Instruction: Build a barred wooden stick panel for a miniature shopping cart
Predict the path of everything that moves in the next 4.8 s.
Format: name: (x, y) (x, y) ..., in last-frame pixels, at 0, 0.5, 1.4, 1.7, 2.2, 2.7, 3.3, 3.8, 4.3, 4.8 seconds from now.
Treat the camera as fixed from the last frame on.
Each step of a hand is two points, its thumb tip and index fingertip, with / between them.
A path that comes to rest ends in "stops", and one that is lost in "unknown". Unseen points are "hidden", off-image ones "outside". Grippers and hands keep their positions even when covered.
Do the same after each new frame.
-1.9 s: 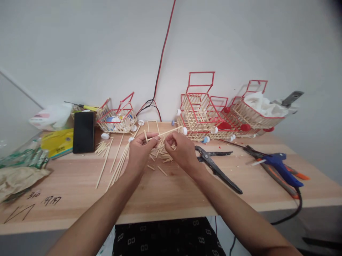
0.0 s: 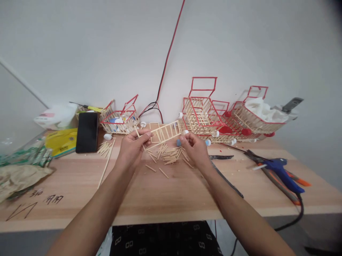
barred wooden stick panel: (162, 135) (161, 136) (160, 144) (163, 143) (169, 132) (169, 132) (172, 132) (169, 136) (166, 138) (165, 139)
left hand: (153, 134)/(151, 133) (150, 134)/(147, 133) (152, 139)/(149, 139) (152, 134)/(152, 134) (157, 143)/(155, 134) (163, 141)/(160, 139) (165, 155)/(165, 157) (164, 141)/(165, 139) (165, 143)/(162, 150) (162, 144)/(161, 152)
right hand: (181, 138)/(182, 143) (177, 140)/(173, 143) (177, 141)/(173, 144) (181, 137)/(176, 143) (189, 132)/(184, 135) (188, 132)/(184, 136) (190, 131)/(185, 134) (187, 134)/(180, 137) (184, 136)/(177, 139) (183, 136)/(177, 140)

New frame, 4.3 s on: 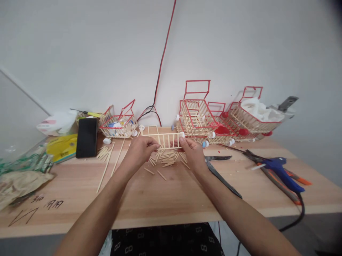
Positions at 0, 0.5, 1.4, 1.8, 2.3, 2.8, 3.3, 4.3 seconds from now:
left hand: (161, 146)/(159, 153) (158, 147)/(158, 154) (152, 141)/(152, 148) (155, 142)/(155, 148) (156, 143)/(155, 149) (155, 143)/(154, 149) (149, 140)/(150, 144) (141, 152)/(143, 154)

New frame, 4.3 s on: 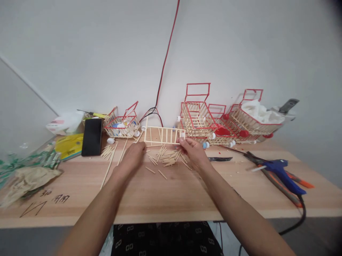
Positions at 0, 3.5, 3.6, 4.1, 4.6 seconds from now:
barred wooden stick panel: (165, 136) (161, 156) stops
blue hot glue gun: (280, 170) hidden (215, 144) (178, 137) (178, 138)
left hand: (142, 151)/(145, 154) (159, 145)/(155, 145) (159, 145)/(155, 144) stops

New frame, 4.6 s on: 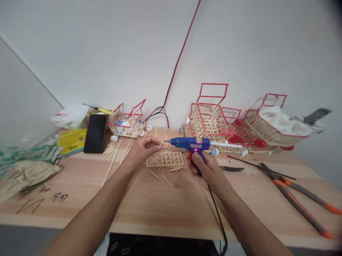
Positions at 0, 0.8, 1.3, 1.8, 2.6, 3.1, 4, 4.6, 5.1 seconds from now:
blue hot glue gun: (193, 146) (193, 147) (193, 147) (194, 149) (305, 190) (305, 195) (312, 201) stops
short wooden stick: (162, 143) (162, 144) (162, 143) (164, 145) (160, 142) (162, 145) (170, 150) (178, 146) (177, 148)
left hand: (165, 147)/(161, 145) (164, 147)/(161, 145) (164, 147)/(161, 145) (165, 148)/(163, 147) (163, 145)/(160, 144) (165, 147)/(162, 147) (171, 155)/(169, 154) (159, 143)/(158, 139) (149, 154)/(147, 156)
right hand: (192, 152)/(190, 161) (191, 153)/(191, 162) (191, 153)/(193, 163) (192, 160)/(188, 151) (294, 194)/(304, 195) (297, 197)/(304, 200) (171, 154)/(170, 155) (178, 149)/(177, 151) (177, 152)/(177, 152)

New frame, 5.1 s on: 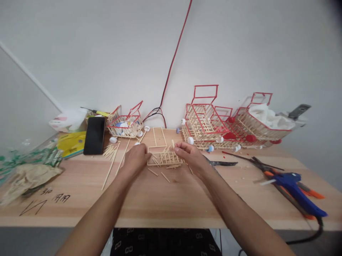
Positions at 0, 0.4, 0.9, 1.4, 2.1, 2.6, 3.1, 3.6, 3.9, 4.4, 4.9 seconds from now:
barred wooden stick panel: (164, 159) (165, 160) (166, 160) (162, 139) (168, 136) (170, 138) (171, 138) (171, 138) (171, 139) (167, 139) (174, 142)
short wooden stick: (174, 145) (174, 145) (175, 144) (172, 145) (166, 143) (167, 143) (167, 143) (167, 144) (167, 144) hidden hidden
left hand: (148, 154)/(146, 156) (149, 153)/(149, 150) (158, 148)/(151, 152) (150, 136)/(146, 140) (158, 144)/(154, 149) (160, 146)/(155, 151) (161, 146)/(155, 152) (161, 147)/(155, 153) (161, 147)/(155, 153) (155, 144)/(150, 149) (160, 146)/(155, 149)
right hand: (174, 149)/(174, 150) (175, 148)/(175, 150) (175, 148)/(177, 149) (172, 148)/(173, 149) (171, 146)/(171, 148) (169, 148)/(170, 149) (170, 146)/(170, 149) (167, 147)/(170, 149) (169, 146)/(171, 147) (181, 139)/(184, 152) (178, 142)/(160, 147)

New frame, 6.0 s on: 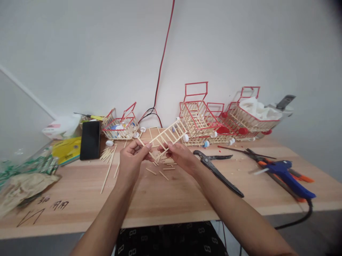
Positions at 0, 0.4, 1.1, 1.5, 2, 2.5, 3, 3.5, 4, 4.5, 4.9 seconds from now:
barred wooden stick panel: (167, 139) (167, 139) (168, 138) (169, 138) (170, 136) (163, 134) (160, 135) (167, 132) (164, 134) stops
left hand: (151, 145)/(148, 148) (152, 145)/(148, 149) (153, 142)/(150, 147) (155, 142)/(150, 146) (155, 140)/(150, 145) (147, 132)/(140, 137) (144, 129)/(140, 132) (159, 134)/(156, 129) (162, 135)/(157, 137) stops
right hand: (167, 143)/(159, 150) (166, 144)/(159, 150) (168, 142)/(161, 150) (169, 142)/(161, 148) (170, 141)/(163, 147) (182, 135)/(169, 135) (181, 133)/(174, 134) (187, 129)/(181, 133) (184, 131)/(178, 134) stops

